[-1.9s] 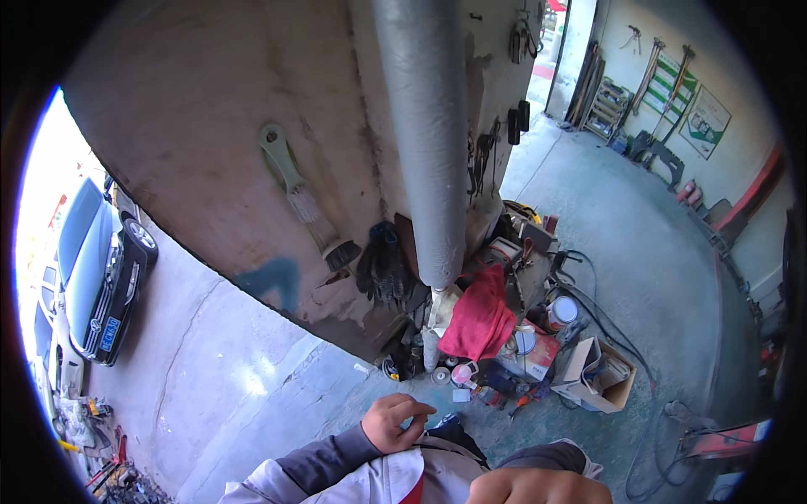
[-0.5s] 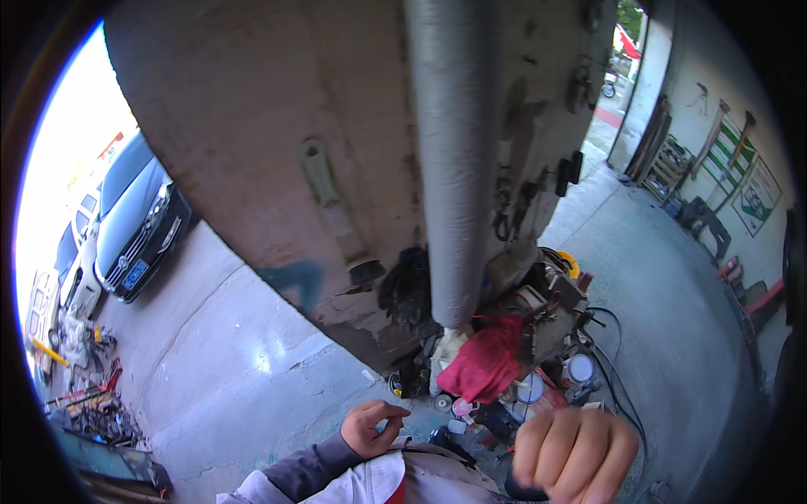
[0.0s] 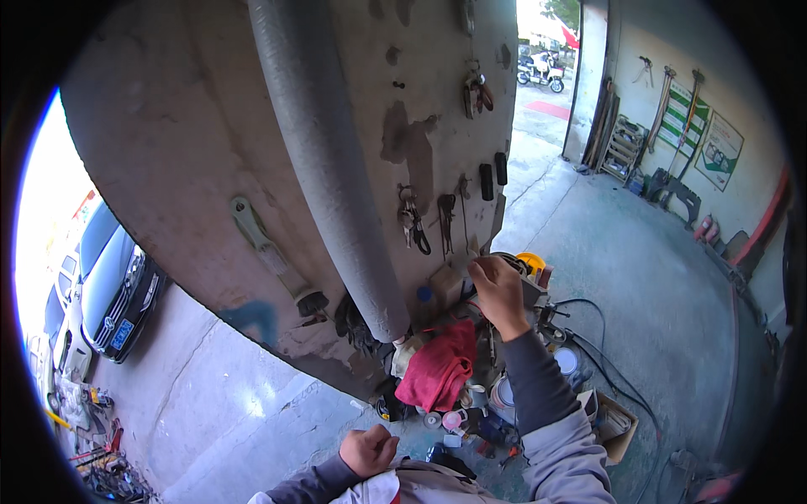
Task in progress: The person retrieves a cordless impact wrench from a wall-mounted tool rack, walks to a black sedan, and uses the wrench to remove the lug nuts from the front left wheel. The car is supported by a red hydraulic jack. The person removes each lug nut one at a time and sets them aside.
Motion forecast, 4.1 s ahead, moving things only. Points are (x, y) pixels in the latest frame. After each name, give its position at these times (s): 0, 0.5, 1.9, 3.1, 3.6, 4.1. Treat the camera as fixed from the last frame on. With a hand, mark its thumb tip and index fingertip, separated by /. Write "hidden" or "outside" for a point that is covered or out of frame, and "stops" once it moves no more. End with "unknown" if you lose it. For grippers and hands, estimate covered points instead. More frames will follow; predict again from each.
red and grey cordless impact wrench: (480, 446) (480, 446) (480, 446) (484, 439) (473, 451) outside
white and gold socket: hidden hidden (460, 442) (454, 433) (449, 446) (404, 475)
thin hook pick with dark handle: hidden (460, 216) (416, 496) outside outside hidden
left hand: (397, 442)/(385, 444) (376, 457)/(357, 472) (404, 479)/(419, 482) outside outside (417, 500)/(411, 497)
right hand: (473, 262)/(473, 264) (453, 220)/(457, 217) (414, 503)/(414, 491) (473, 457)/(480, 448) (456, 468)/(469, 459) outside

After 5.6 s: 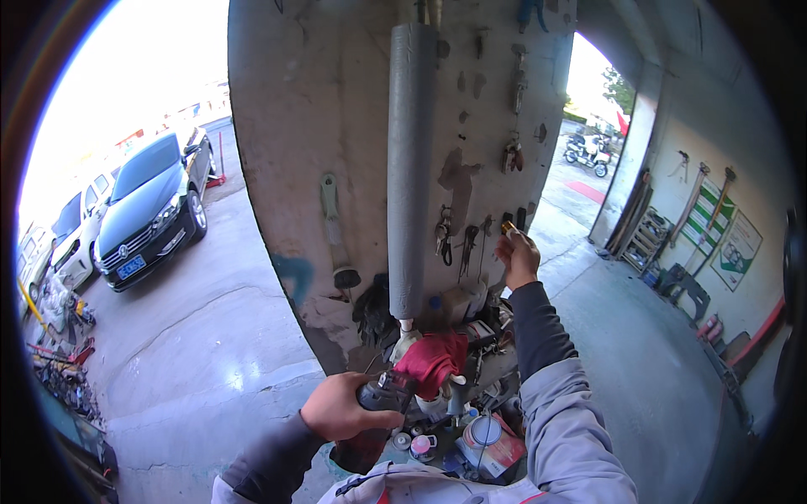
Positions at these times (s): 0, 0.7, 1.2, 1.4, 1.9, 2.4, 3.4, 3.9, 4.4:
red and grey cordless impact wrench: (376, 413) (392, 418) (398, 414) (397, 415) (379, 423) (329, 432) (190, 446) (151, 398) (168, 305)
black deep socket: (521, 218) (521, 218) (521, 218) (518, 220) (518, 219) (395, 338) (145, 412) (129, 370) (144, 284)
left hand: (400, 420)/(379, 401) (406, 423)/(375, 415) (412, 418)/(382, 410) (410, 418)/(381, 411) (391, 422)/(364, 420) (348, 418)/(326, 418) (189, 434)/(186, 433) (153, 385)/(158, 393) (156, 288)/(164, 296)
right hand: (514, 232)/(511, 230) (490, 217)/(500, 215) (499, 239)/(507, 233) (508, 234)/(515, 232) (513, 219)/(517, 224) (405, 354)/(388, 322) (151, 406)/(164, 403) (172, 393)/(158, 377) (176, 314)/(175, 305)

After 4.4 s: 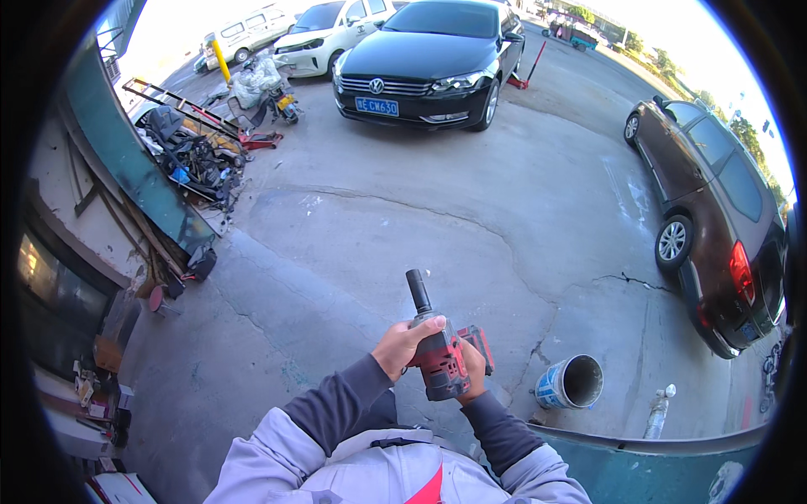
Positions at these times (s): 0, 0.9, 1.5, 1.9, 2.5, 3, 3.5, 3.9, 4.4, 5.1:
red and grey cordless impact wrench: (441, 362) (548, 194) (565, 135) (588, 120) (584, 93) (591, 85) (579, 72) (579, 68) (582, 67) (573, 62)
black deep socket: (417, 290) (528, 164) (547, 119) (575, 108) (571, 83) (582, 78) (569, 65) (569, 63) (574, 62) (564, 59)
thin hook pick with dark handle: hidden (525, 189) (548, 132) (560, 111) (572, 91) (576, 84) (565, 72) (565, 67) (569, 64) hidden
left hand: (439, 320)/(443, 332) (528, 173)/(530, 182) (548, 127)/(552, 132) (576, 112)/(577, 119) (569, 86)/(574, 92) (576, 82)/(578, 87) (565, 71)/(568, 75) (563, 64)/(568, 68) (567, 62)/(571, 64) (562, 62)/(564, 63)
right hand: (439, 358)/(447, 338) (536, 209)/(540, 203) (562, 146)/(563, 142) (584, 127)/(586, 126) (582, 100)/(582, 97) (587, 90)/(588, 89) (578, 77)/(578, 75) (578, 72)/(577, 71) (581, 70)/(581, 69) (574, 64)/(573, 64)

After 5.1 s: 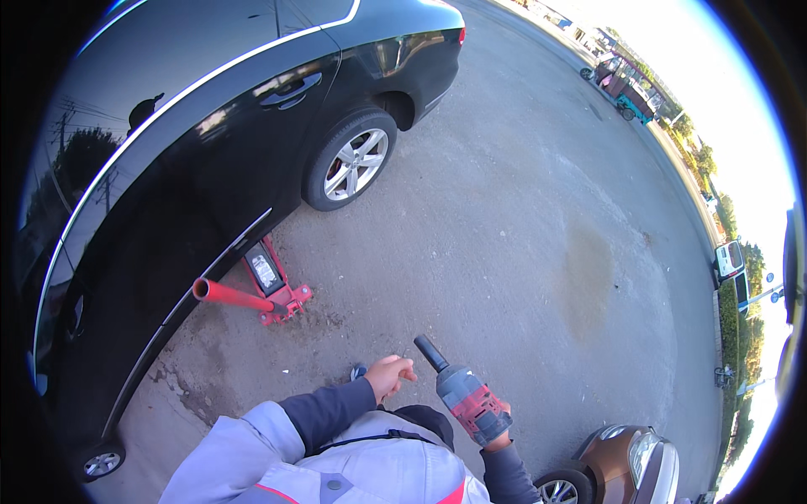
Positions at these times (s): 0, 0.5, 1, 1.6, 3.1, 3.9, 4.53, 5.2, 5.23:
red and grey cordless impact wrench: (473, 403) (476, 247) (431, 204) (388, 195) (385, 182) stops
black deep socket: (430, 352) (430, 226) (396, 196) (368, 193) hidden hidden (373, 185) stops
left hand: (408, 361)/(409, 372) (434, 234)/(451, 247) (417, 205)/(415, 211) (386, 203)/(371, 210) (362, 169)/(363, 168) stops
right hand: (468, 408)/(467, 400) (471, 269)/(469, 254) (442, 217)/(429, 199) (388, 209)/(389, 199) (367, 177)/(363, 180) (361, 172)/(360, 176) stops

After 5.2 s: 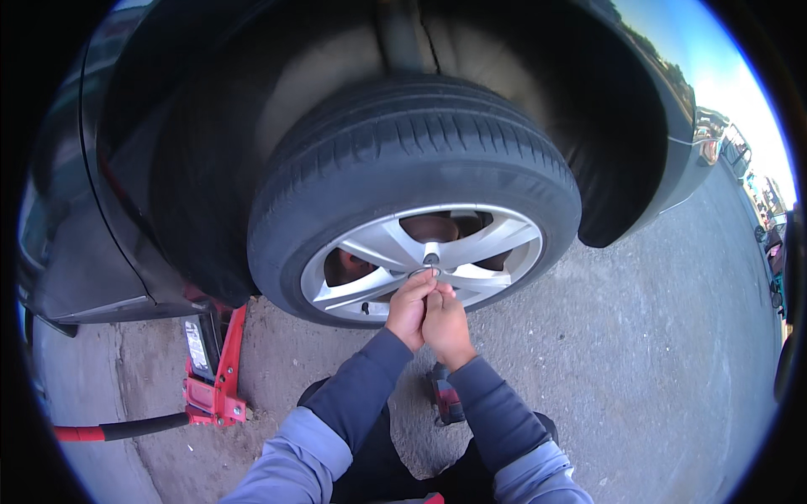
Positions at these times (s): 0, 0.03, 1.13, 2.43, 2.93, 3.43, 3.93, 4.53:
thin hook pick with dark handle: (436, 296) (436, 294) (436, 306) (408, 323) (417, 319) (412, 318) (411, 317) (432, 324)
dark plastic lug nut caps: (431, 260) (431, 260) (429, 279) (395, 305) (413, 302) (407, 297) (407, 296) (434, 299)
left hand: (432, 279)/(440, 275) (431, 279)/(439, 275) (426, 288)/(440, 286) (411, 307)/(420, 309) (418, 311)/(429, 315) (415, 309)/(423, 311) (411, 313)/(419, 317) (432, 318)/(440, 325)
right hand: (432, 292)/(424, 301) (433, 291)/(425, 300) (433, 310)/(419, 320) (408, 316)/(400, 321) (420, 315)/(404, 324) (412, 313)/(401, 315) (409, 318)/(400, 322) (429, 320)/(415, 321)

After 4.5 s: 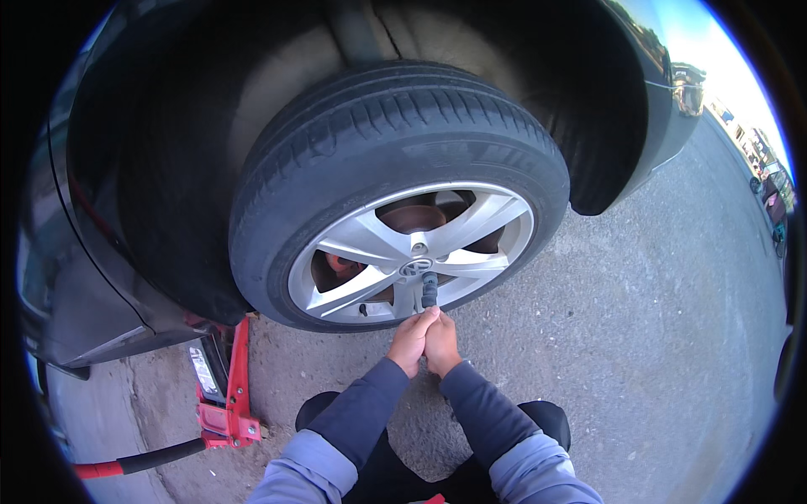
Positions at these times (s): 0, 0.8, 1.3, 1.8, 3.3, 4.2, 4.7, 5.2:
thin hook pick with dark handle: (432, 318) (437, 313) (435, 312) (436, 315) (445, 296) (460, 318) (541, 347) (558, 368)
dark plastic lug nut caps: (430, 291) (433, 288) (430, 287) (431, 289) (443, 273) (449, 281) (543, 323) (565, 354)
left hand: (432, 311)/(441, 317) (431, 306)/(440, 314) (432, 305)/(438, 310) (431, 310)/(440, 313) (430, 292)/(446, 297) (445, 302)/(456, 308) (399, 299)/(413, 305) (383, 337)/(396, 338)
right hand: (429, 314)/(415, 317) (435, 306)/(426, 313) (431, 307)/(423, 312) (431, 310)/(425, 316) (435, 297)/(451, 299) (447, 321)/(449, 316) (531, 344)/(540, 346) (539, 369)/(568, 367)

